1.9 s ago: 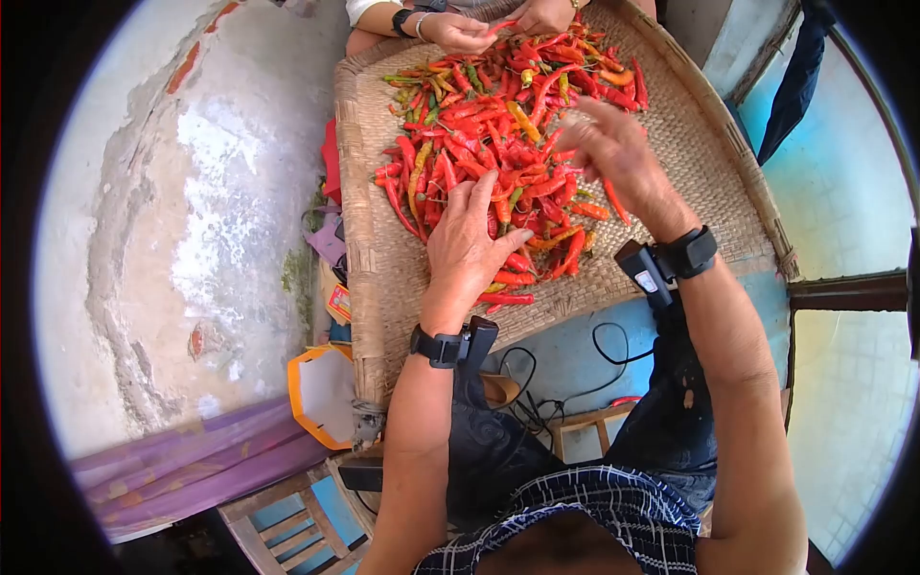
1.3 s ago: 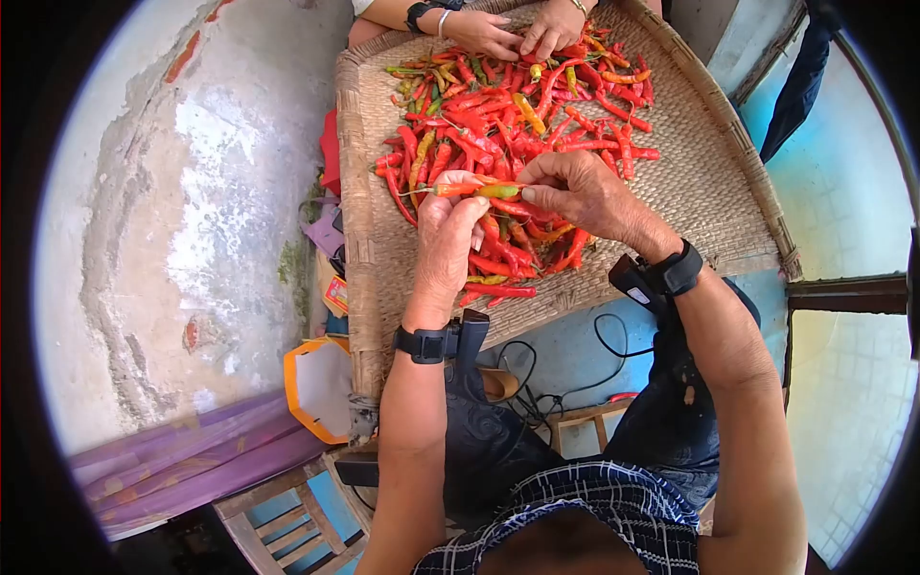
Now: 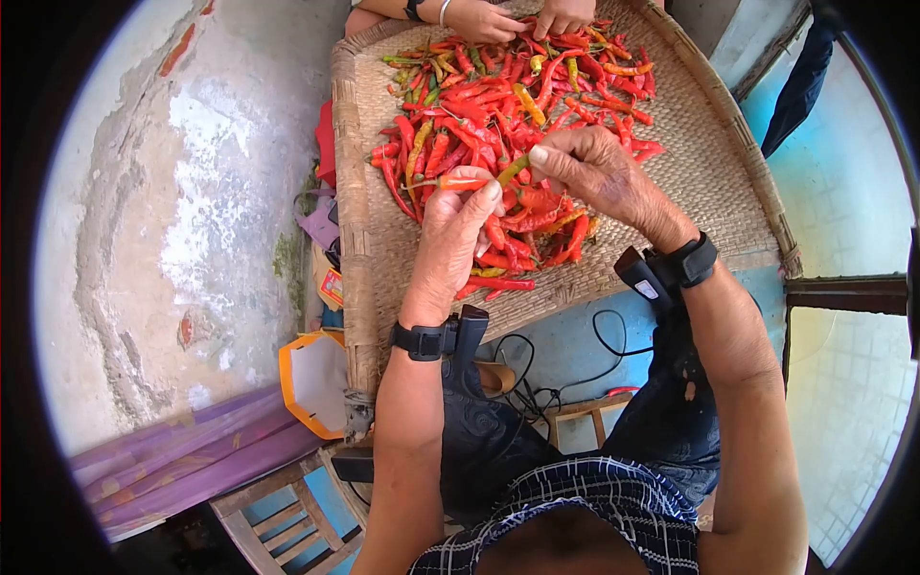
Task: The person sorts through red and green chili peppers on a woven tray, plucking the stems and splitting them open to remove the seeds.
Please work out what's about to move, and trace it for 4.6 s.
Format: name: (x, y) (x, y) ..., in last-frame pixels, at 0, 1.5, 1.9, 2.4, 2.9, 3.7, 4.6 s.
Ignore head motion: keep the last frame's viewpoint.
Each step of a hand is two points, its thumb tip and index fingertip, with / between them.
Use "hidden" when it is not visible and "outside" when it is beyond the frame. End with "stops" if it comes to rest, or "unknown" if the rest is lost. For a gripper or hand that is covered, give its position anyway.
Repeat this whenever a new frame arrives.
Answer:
orange-red chili with thin stem: (463, 183) (498, 183) hidden hidden hidden hidden hidden
wrinkled red chili: hidden (474, 229) (491, 204) hidden hidden hidden hidden
large orange-red chili: hidden hidden hidden hidden (599, 79) (574, 89) (570, 63)
slender red chili: hidden hidden hidden hidden hidden (480, 173) (478, 206)
left hand: (492, 184)/(490, 182) (472, 202)/(462, 186) (466, 191)/(464, 176) (458, 196)/(460, 191) (466, 181)/(459, 159) (491, 179)/(479, 169) (460, 164)/(480, 169)
right hand: (531, 154)/(539, 180) (520, 165)/(516, 125) (527, 225)/(536, 213) (530, 183)/(515, 135) (557, 118)/(547, 111) (598, 113)/(565, 138) (614, 82)/(585, 78)

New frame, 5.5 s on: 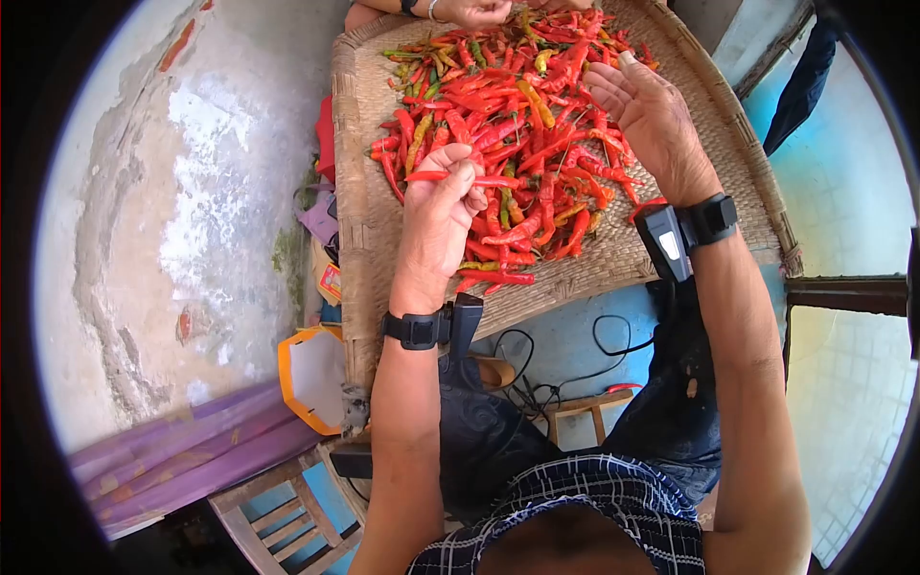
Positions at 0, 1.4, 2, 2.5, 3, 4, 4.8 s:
slender red chili: (467, 180) (497, 175) hidden hidden hidden hidden hidden
long red chili: hidden (536, 291) (536, 291) (536, 291) (536, 291) (550, 78) (532, 59)
orange-green chili: hidden (510, 209) (488, 186) (483, 169) (567, 49) hidden hidden
bunch of red and yellow-green chilies: hidden hidden (453, 155) (436, 160) (428, 154) hidden (452, 153)
left hand: (467, 165)/(462, 152) (493, 184)/(483, 179) (462, 160)/(463, 156) (448, 157)/(453, 157) (423, 155)/(444, 150) unknown
right hand: (624, 51)/(602, 62) (543, 160)/(537, 153) (514, 205)/(519, 199) (520, 179)/(522, 175) (588, 74)/(585, 68) (565, 105)/(555, 110) (533, 150)/(538, 163)

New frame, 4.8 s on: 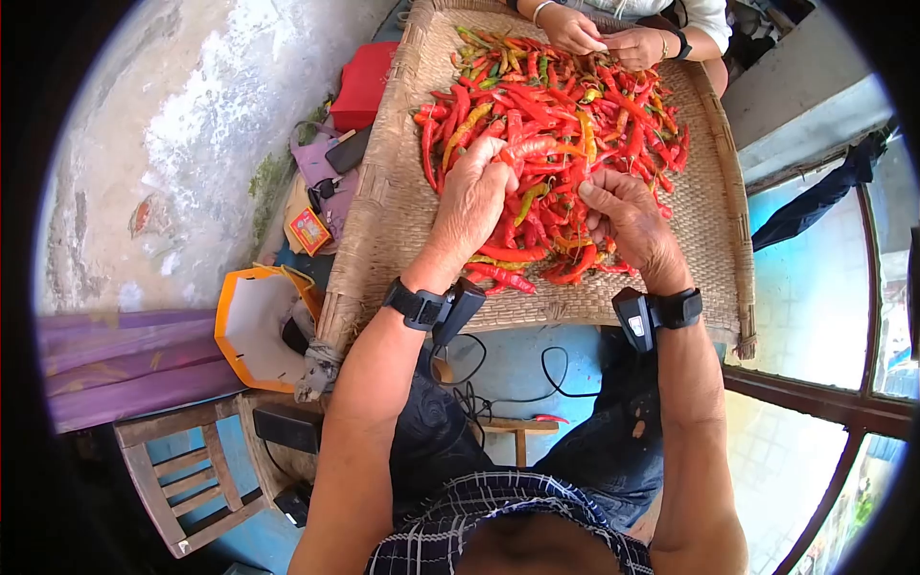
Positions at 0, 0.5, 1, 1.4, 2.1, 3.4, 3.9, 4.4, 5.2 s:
bunch of red and yellow-green chilies: (517, 149) (521, 191) (505, 147) (484, 130) (553, 184) (513, 152) (508, 154) (510, 158) (514, 167)
left hand: (505, 161)/(513, 164) (523, 202)/(513, 184) (502, 159)/(505, 146) (496, 140)/(497, 135) (572, 211)/(566, 182) (529, 163)/(521, 156) (533, 164)/(524, 145) (531, 170)/(521, 154) (542, 181)/(535, 167)
right hand: (591, 180)/(587, 192) (585, 188)/(584, 179) (602, 190)/(597, 196) (528, 224)/(536, 188) (560, 215)/(556, 217) (537, 251)/(521, 231) (606, 184)/(600, 169) (559, 228)/(565, 210) (571, 201)/(575, 173)

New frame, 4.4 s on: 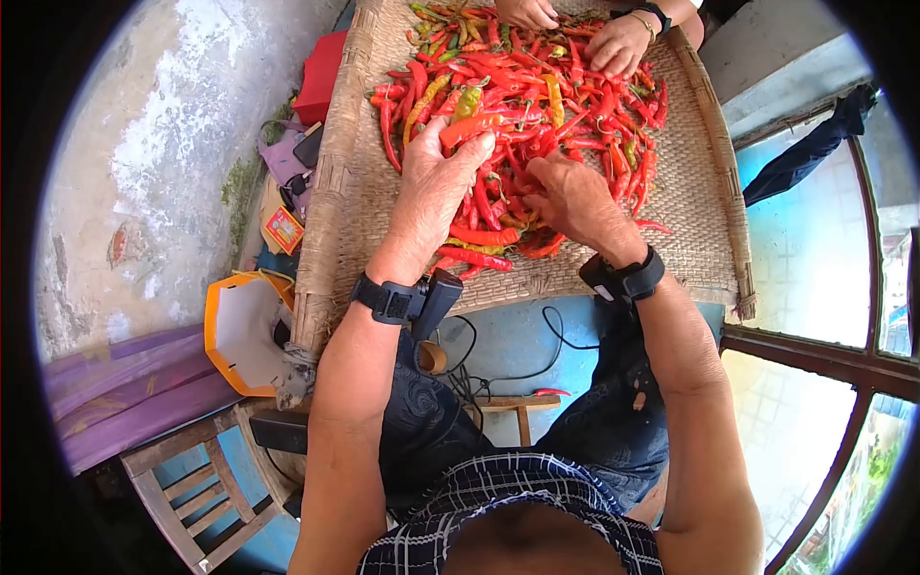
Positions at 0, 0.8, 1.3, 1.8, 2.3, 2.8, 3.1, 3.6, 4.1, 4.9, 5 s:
bunch of red and yellow-green chilies: (469, 126) (473, 135) (446, 123) (437, 119) (408, 112) (458, 129) (505, 153) (453, 126) stops
curved red chili: hidden hidden hidden (476, 208) (469, 220) (540, 155) (539, 153) (628, 72) hidden hidden hidden
left hand: (491, 137)/(481, 122) (505, 147)/(497, 133) (471, 130)/(467, 120) (463, 123)/(463, 118) (440, 112)/(437, 110) (498, 149)/(495, 141) (516, 179)/(508, 138) (479, 139)/(465, 116) (474, 138)/(461, 117) (483, 142)/(473, 118) (482, 141)/(470, 121)
right hand: (533, 196)/(539, 176) (541, 166)/(544, 135) (608, 105)/(633, 84) (524, 163)/(505, 138) (513, 225)/(500, 203) (559, 163)/(553, 165) (551, 169)/(548, 176) (639, 85)/(626, 81) (531, 143)/(548, 97) (536, 183)/(535, 157) (521, 197)/(515, 168)

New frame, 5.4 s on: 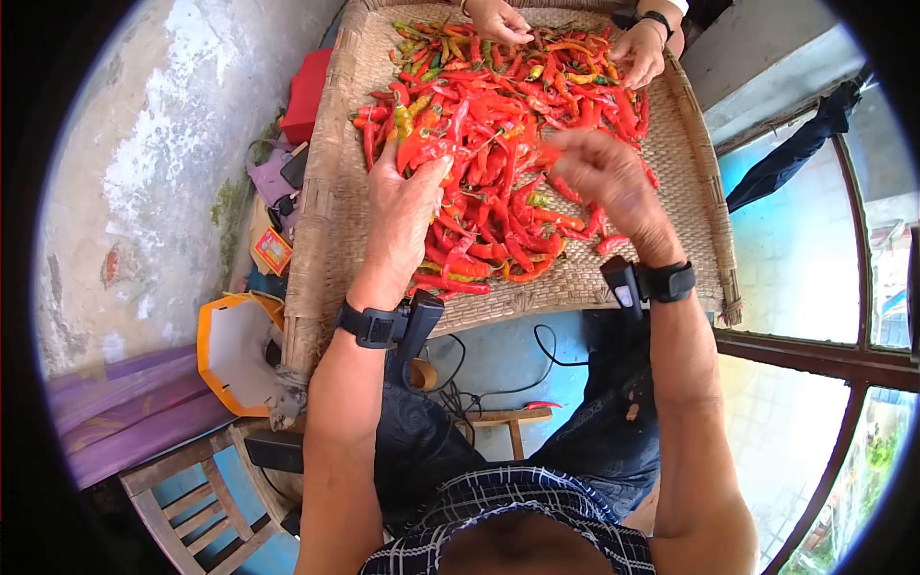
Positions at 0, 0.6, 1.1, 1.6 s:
bunch of red and yellow-green chilies: (420, 145) (428, 149) (441, 152) (444, 153)
plump red chili: hidden (525, 192) (553, 165) hidden
left hand: (445, 155)/(436, 138) (451, 159)/(442, 136) (465, 166)/(455, 140) (467, 162)/(458, 140)
right hand: (556, 173)/(555, 143) (542, 204)/(542, 192) (580, 178)/(579, 175) (538, 198)/(551, 190)

